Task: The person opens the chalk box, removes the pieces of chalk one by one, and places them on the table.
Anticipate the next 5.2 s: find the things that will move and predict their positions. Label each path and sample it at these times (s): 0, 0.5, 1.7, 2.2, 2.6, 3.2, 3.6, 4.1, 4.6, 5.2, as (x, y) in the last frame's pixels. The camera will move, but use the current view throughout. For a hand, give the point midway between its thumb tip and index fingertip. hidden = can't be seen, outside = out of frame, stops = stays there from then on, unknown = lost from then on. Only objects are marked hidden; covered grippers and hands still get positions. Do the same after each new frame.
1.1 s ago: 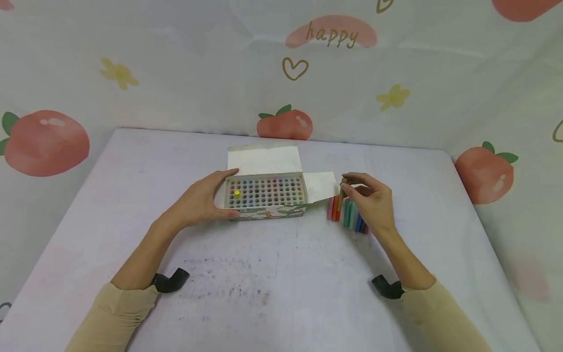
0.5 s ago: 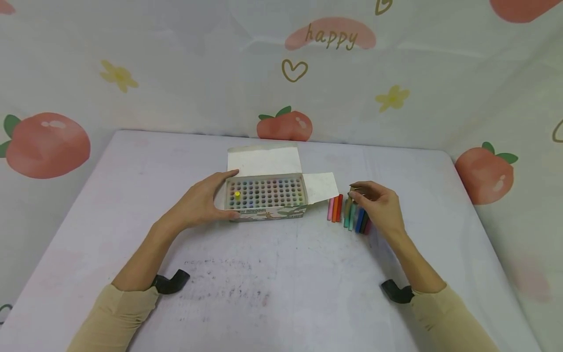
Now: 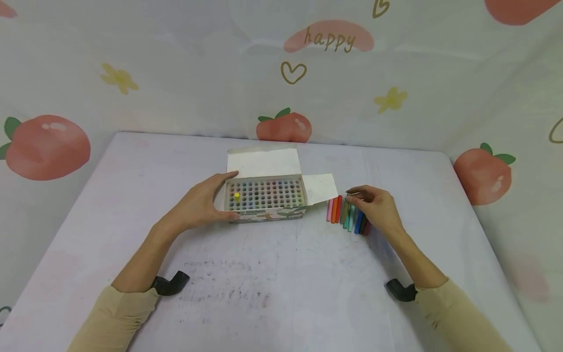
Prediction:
right hand: (347, 197) (346, 198) (336, 189) (312, 186) (289, 186) (256, 185) (243, 191) (237, 196) (233, 199) (232, 193)

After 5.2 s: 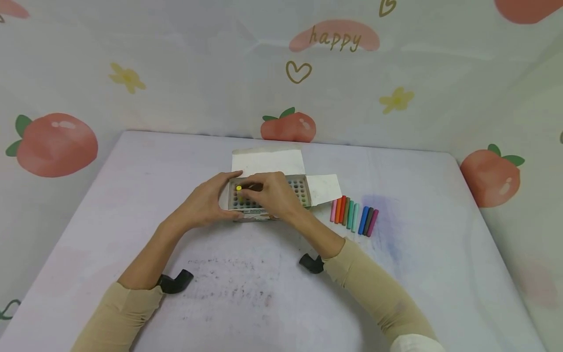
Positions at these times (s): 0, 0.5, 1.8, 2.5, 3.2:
yellow chalk stick: (239, 193) (242, 189) (297, 196) (331, 206) (357, 210)
right hand: (236, 192) (238, 180) (297, 184) (331, 193) (359, 197)

